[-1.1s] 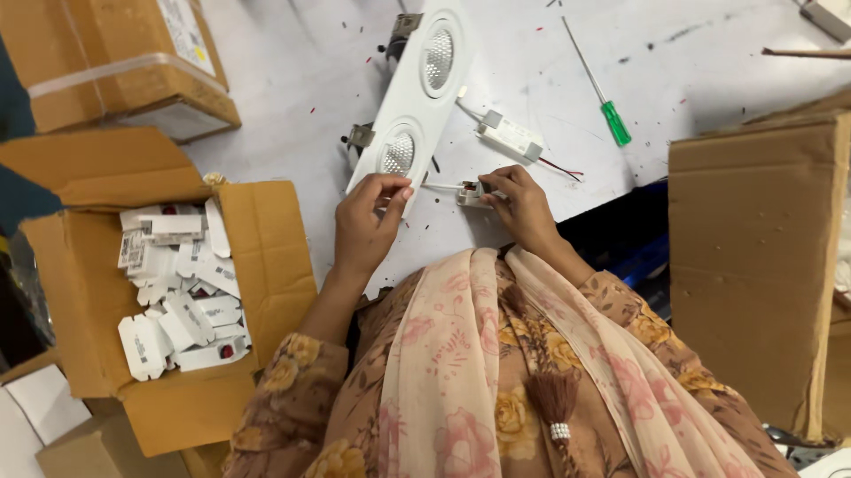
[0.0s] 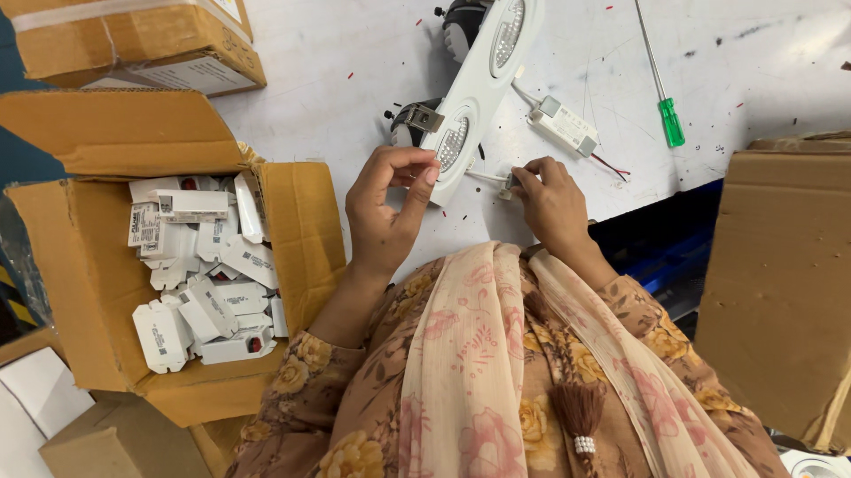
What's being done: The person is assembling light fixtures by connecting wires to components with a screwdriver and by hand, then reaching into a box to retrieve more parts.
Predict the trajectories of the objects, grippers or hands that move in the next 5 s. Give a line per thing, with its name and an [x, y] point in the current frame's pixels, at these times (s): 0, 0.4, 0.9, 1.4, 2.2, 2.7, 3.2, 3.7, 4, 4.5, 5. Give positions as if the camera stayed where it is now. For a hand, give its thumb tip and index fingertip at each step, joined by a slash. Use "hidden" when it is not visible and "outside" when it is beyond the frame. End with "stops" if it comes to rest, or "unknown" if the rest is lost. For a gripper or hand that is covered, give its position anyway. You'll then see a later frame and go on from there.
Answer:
white LED driver with red and black wires: [513, 186] [515, 194] [519, 189] [504, 183] [515, 177] [515, 176] [513, 174] [508, 167] [502, 180] [499, 183] [498, 176]
left hand: [433, 169]/[429, 156] [430, 177]/[426, 164] [495, 223]/[492, 206] [486, 188]/[492, 161] [499, 190]/[507, 165] [502, 184]/[504, 168] [499, 183]/[503, 167] [500, 177]/[500, 159] [490, 188]/[491, 176] [500, 199]/[495, 179] [498, 182]/[494, 167]
right hand: [516, 191]/[515, 172] [513, 195]/[512, 179] [508, 200]/[519, 171] [513, 203]/[524, 175] [500, 184]/[516, 171] [502, 180]/[518, 173] [502, 181]/[518, 174] [504, 175]/[514, 160] [502, 195]/[508, 175] [491, 195]/[503, 178] [492, 189]/[504, 176]

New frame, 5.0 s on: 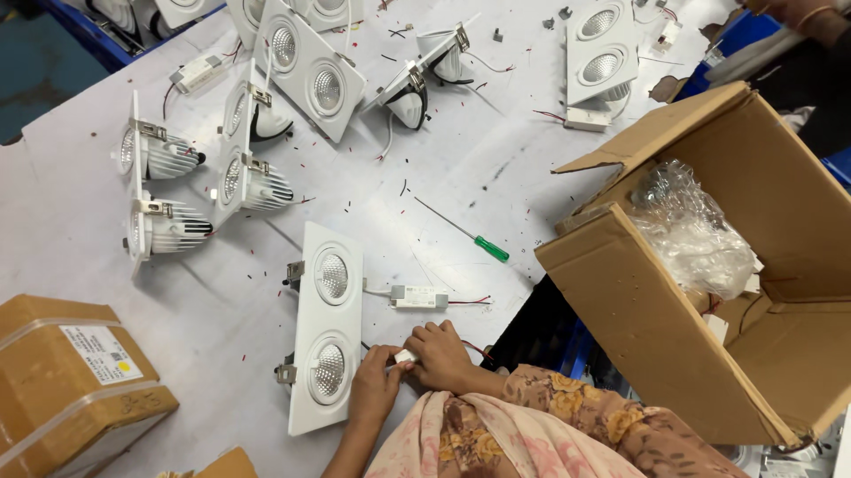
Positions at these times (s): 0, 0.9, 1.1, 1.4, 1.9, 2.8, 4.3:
white LED driver with red and black wires: [407, 356] [406, 352] [408, 356] [408, 357] [405, 355] [417, 340] [416, 363]
left hand: [408, 362]/[399, 352] [404, 379]/[394, 347] [404, 371]/[397, 353] [404, 374]/[396, 357] [397, 369]/[393, 354] [386, 376]/[375, 359] [316, 320]/[281, 312]
right hand: [409, 368]/[412, 352] [411, 363]/[404, 347] [399, 370]/[409, 354] [397, 371]/[409, 354] [396, 367]/[407, 351] [440, 354]/[442, 324] [416, 343]/[418, 293]

